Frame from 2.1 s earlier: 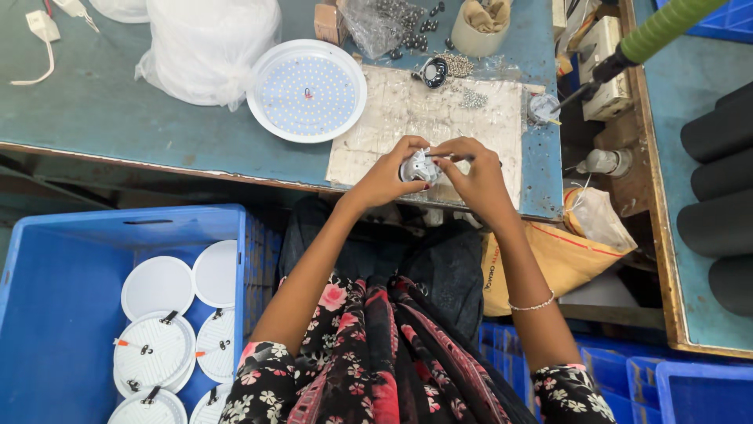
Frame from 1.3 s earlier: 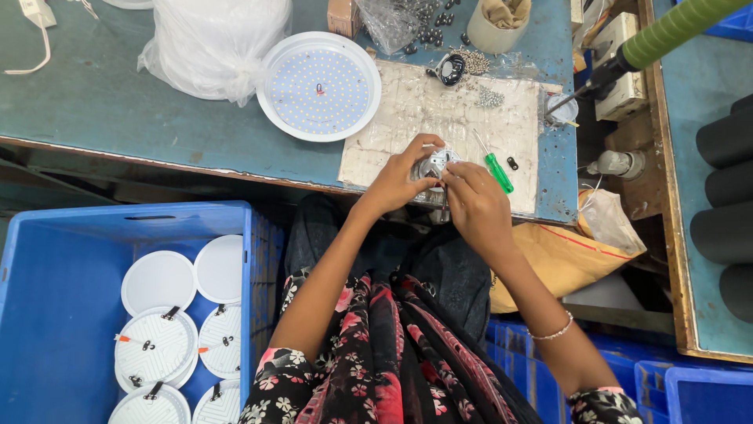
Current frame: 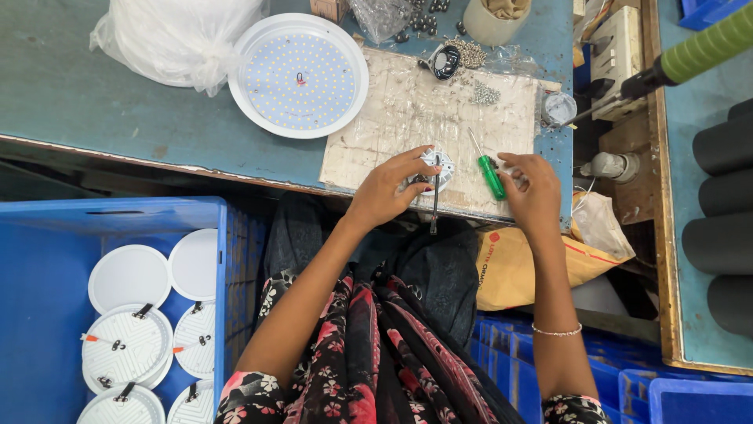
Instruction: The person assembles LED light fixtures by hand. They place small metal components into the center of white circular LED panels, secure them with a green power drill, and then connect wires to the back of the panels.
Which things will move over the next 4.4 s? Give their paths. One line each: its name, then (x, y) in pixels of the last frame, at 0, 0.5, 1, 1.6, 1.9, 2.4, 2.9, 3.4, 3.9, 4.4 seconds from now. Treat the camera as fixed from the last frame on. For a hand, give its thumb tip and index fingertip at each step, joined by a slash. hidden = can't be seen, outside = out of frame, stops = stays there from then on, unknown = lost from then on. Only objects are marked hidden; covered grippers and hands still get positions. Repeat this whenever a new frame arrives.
small black cable clamp: (501, 164) (489, 152) (440, 159) (438, 160) (440, 163) (437, 162) (441, 163) (439, 163) (433, 173) (438, 173)
left hand: (425, 188)/(433, 171) (424, 183)/(436, 168) (425, 181)/(433, 167) (424, 181)/(433, 167) (423, 174)/(436, 160) (433, 158)/(437, 149) (434, 160)/(439, 151) (432, 159)/(437, 150) (428, 167)/(431, 160) (432, 169)/(436, 161)
right hand: (500, 175)/(500, 159) (494, 156)/(492, 147) (447, 164)/(447, 154) (453, 165)/(447, 158) (459, 170)/(446, 163) (453, 166)/(448, 161) (453, 177)/(449, 167) (457, 170)/(447, 160) outside outside/(736, 8)

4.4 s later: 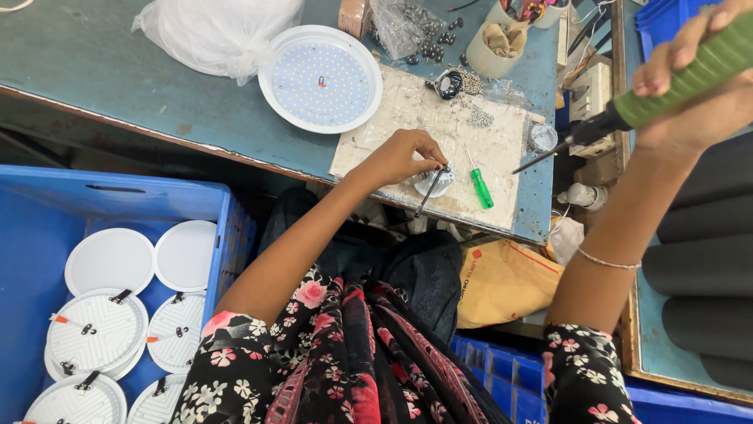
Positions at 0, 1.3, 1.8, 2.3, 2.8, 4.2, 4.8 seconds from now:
green hanging power drill: (676, 80) (564, 57) (577, 57) (583, 56) (572, 53) (573, 58) (564, 61)
left hand: (436, 168)/(440, 162) (438, 165)/(443, 158) (437, 164)/(441, 157) (437, 166)/(440, 158) (438, 169)/(441, 159) (441, 188)/(442, 146) (442, 188)/(442, 146)
right hand: outside/(703, 53) (666, 81)/(555, 71) (659, 73)/(554, 68) (667, 73)/(559, 58) (658, 69)/(558, 50) (662, 63)/(557, 51) (653, 71)/(548, 54)

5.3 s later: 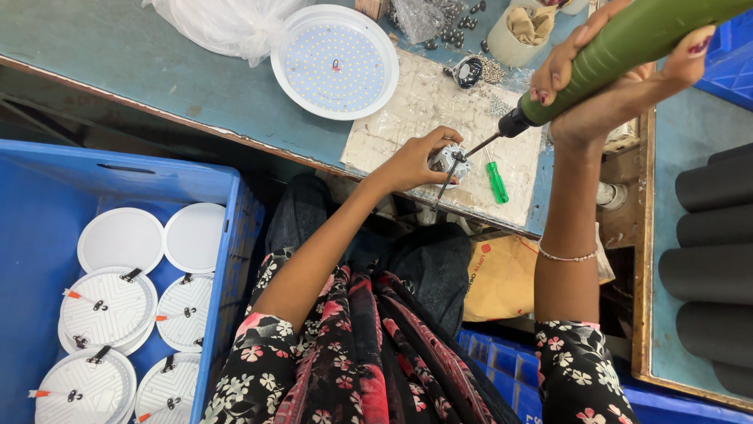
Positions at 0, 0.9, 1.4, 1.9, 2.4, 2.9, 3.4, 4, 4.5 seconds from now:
small white round light housing with black cable: (449, 164) (449, 161) (448, 164) (449, 164) (449, 163) (449, 172) (434, 149) (439, 148) (444, 150)
green hanging power drill: (600, 55) (590, 58) (609, 55) (596, 52) (564, 49) (670, 58) (723, 64) stops
small green-handled screwdriver: (495, 178) (495, 178) (495, 178) (495, 178) (495, 178) (495, 178) (500, 182) (522, 152) (526, 167)
round black reflector insert: (468, 72) (468, 72) (468, 72) (468, 72) (468, 72) (468, 72) (468, 72) (468, 72) (484, 66)
left hand: (456, 184)/(458, 141) (456, 182)/(458, 139) (454, 184)/(457, 143) (454, 186)/(456, 143) (454, 184)/(456, 141) (453, 180)/(462, 159) (424, 117)/(429, 137) stops
right hand: (705, 80)/(578, 57) (694, 70)/(562, 70) (710, 68)/(577, 61) (685, 67)/(567, 50) (650, 53)/(538, 51) outside/(668, 33) (499, 184)/(525, 170) (512, 139)/(528, 127) (468, 68)/(496, 36)

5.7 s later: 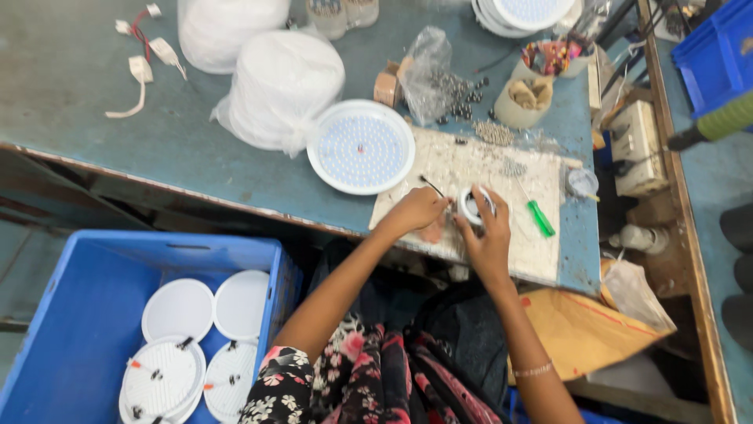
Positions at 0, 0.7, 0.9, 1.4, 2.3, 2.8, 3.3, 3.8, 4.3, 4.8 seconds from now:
tape roll holding dark screws: (327, 16) (336, 12) (340, 7) (375, 35) (362, 59) stops
tape roll holding silver screws: (360, 11) (360, 11) (375, 8) (410, 64) (398, 71) stops
left hand: (445, 196)/(433, 216) (339, 28)/(329, 13) (335, 18)/(332, 12) (349, 54)/(353, 50) (363, 69)/(373, 64) (360, 63)/(372, 63) (359, 47)/(362, 50) (360, 64)/(364, 62) (361, 61)/(360, 58) (364, 48)/(360, 51)

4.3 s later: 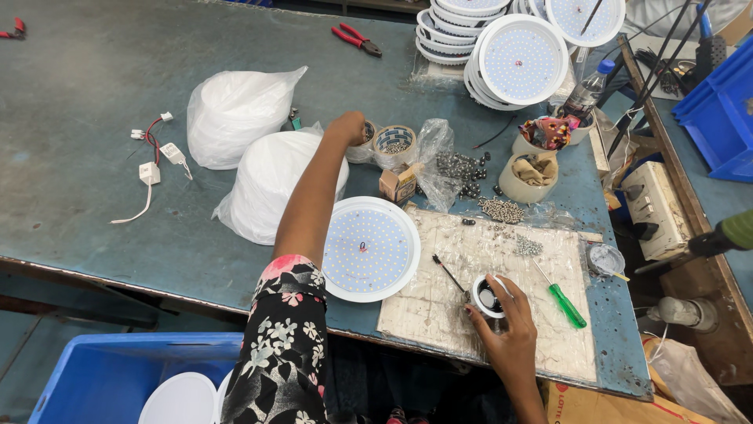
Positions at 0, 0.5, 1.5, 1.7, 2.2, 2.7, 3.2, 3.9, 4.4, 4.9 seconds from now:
small white round light housing with black cable: (492, 296) (494, 294) (494, 296) (494, 297) (496, 296) (491, 285) (495, 274) stops
tape roll holding silver screws: (394, 145) (394, 145) (394, 145) (394, 145) (394, 145) (404, 149) (407, 155) (407, 159) stops
left hand: (359, 136)/(358, 134) (361, 126)/(357, 129) (363, 130)/(361, 129) (363, 128)/(361, 129) (350, 123)/(350, 116) (346, 123)/(348, 119) (352, 124)/(356, 119) stops
right hand: (468, 309)/(489, 277) (469, 308)/(490, 275) (471, 310)/(491, 277) (470, 310)/(490, 277) (471, 310)/(492, 276) (470, 300)/(494, 261) (414, 170)/(414, 156) (379, 134)/(378, 135) (383, 115)/(379, 120) (378, 146)/(372, 147)

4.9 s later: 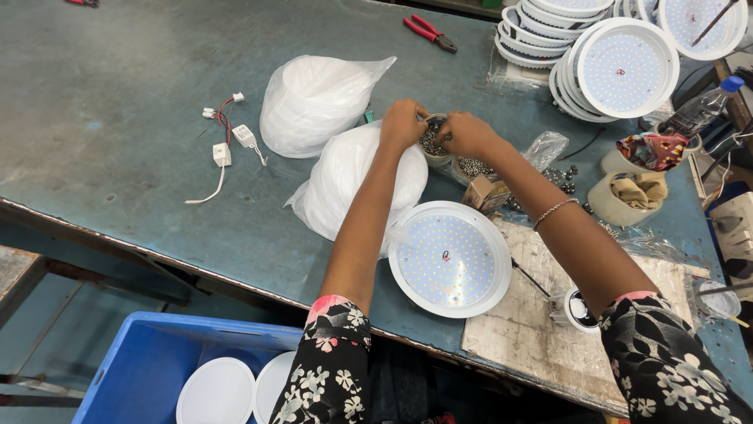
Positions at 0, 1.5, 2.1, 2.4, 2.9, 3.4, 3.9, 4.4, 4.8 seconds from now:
small white round light housing with black cable: (579, 310) (579, 310) (591, 330) (580, 319) (561, 300) outside outside (551, 386) (521, 343)
small black cable clamp: hidden hidden hidden hidden (579, 308) outside outside (561, 401) (533, 355)
tape roll holding dark screws: (434, 140) (411, 143) stops
tape roll holding silver screws: (473, 166) (454, 153) stops
left hand: (425, 125)/(429, 116) (403, 112)/(407, 104) (613, 370)/(627, 319) (571, 324)/(578, 280) (585, 305)/(576, 290) (574, 415)/(583, 401) outside (552, 394)/(557, 380) (523, 350)/(525, 337)
right hand: (446, 148)/(439, 148) (579, 195)/(573, 203) (626, 355)/(624, 337) (627, 356)/(628, 343) (639, 373)/(652, 360) outside/(620, 416) outside outside/(613, 387) (590, 354)/(594, 340)

